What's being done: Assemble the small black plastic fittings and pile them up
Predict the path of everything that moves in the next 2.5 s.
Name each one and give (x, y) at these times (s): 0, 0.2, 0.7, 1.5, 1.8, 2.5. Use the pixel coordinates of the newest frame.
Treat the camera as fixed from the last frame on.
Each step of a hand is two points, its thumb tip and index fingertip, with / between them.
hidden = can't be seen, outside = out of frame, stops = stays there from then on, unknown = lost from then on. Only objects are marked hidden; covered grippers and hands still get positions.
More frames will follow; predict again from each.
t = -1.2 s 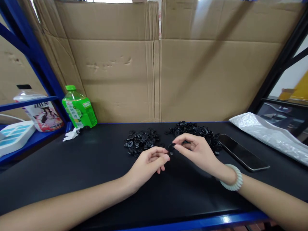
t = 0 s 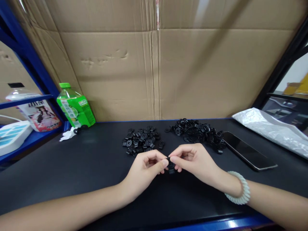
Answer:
small black plastic fitting: (171, 165) (168, 162) (132, 131) hidden hidden hidden
small black plastic fitting: (167, 130) (167, 130) (167, 130) (171, 136) (167, 156) (169, 164)
left hand: (170, 162)/(170, 167) (167, 157)/(168, 160) (134, 126)/(135, 128) (163, 157)/(166, 146) (169, 164)/(167, 155) (170, 161)/(162, 165)
right hand: (170, 160)/(170, 162) (170, 157)/(168, 159) (171, 156)/(167, 157) (173, 133)/(169, 134) (170, 155)/(170, 151) (169, 156)/(167, 157)

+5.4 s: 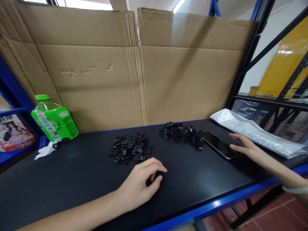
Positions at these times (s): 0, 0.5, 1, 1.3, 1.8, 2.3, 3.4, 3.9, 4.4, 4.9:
small black plastic fitting: hidden hidden hidden hidden (191, 143) (154, 156) (156, 162) stops
left hand: (159, 177)/(168, 175) (160, 176)/(168, 174) (160, 177)/(169, 175) (160, 178)/(169, 176) (160, 171)/(165, 166) (153, 156)/(152, 149) (155, 160)/(157, 161) (156, 160)/(157, 159) stops

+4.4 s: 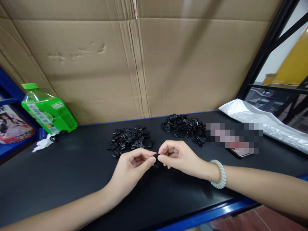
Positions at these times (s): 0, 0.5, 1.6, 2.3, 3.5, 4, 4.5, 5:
small black plastic fitting: (157, 160) (156, 160) (121, 134) hidden hidden hidden hidden hidden
small black plastic fitting: hidden hidden hidden hidden (160, 164) (160, 167) (151, 161) hidden
left hand: (156, 159)/(157, 156) (155, 159)/(156, 156) (125, 128)/(124, 131) (158, 171)/(167, 170) (160, 161)/(160, 163) (159, 161)/(155, 169) (151, 154)/(152, 154) (125, 128)/(127, 128)
right hand: (156, 158)/(160, 158) (157, 158)/(158, 160) (160, 174)/(159, 180) (197, 136)/(201, 139) (159, 158)/(167, 169) (159, 162)/(163, 171) (159, 163)/(159, 173) (165, 157)/(165, 167)

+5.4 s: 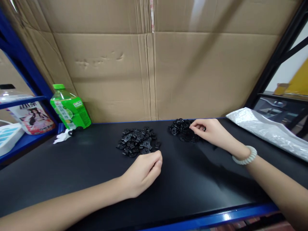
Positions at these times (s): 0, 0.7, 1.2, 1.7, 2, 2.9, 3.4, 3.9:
small black plastic fitting: hidden (185, 133) (170, 162) (165, 163) (165, 164) (163, 163) (131, 131) hidden
left hand: (162, 160)/(157, 171) (166, 166)/(159, 181) (170, 172)/(168, 163) (165, 158)/(162, 166) (165, 158)/(162, 165) (163, 157)/(163, 157) (133, 127)/(134, 129) (157, 154)/(162, 154)
right hand: (192, 128)/(191, 132) (186, 130)/(185, 132) (168, 155)/(168, 157) (165, 160)/(168, 165) (166, 159)/(169, 165) (165, 160)/(167, 167) (167, 170)/(168, 178) (177, 153)/(176, 157)

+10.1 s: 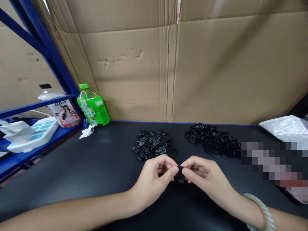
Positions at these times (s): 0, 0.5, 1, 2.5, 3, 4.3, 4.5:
small black plastic fitting: (180, 174) (163, 149) hidden hidden hidden hidden hidden
left hand: (179, 168)/(178, 172) (163, 144)/(164, 147) (154, 137)/(157, 135) (181, 168)/(184, 169) (186, 176)/(186, 178) (182, 184)/(195, 183) (180, 182)/(192, 182)
right hand: (182, 170)/(181, 174) (181, 173)/(173, 174) (206, 146)/(199, 145) (189, 182)/(187, 162) (188, 179)/(188, 179) (216, 144)/(213, 146) (220, 145)/(219, 146)

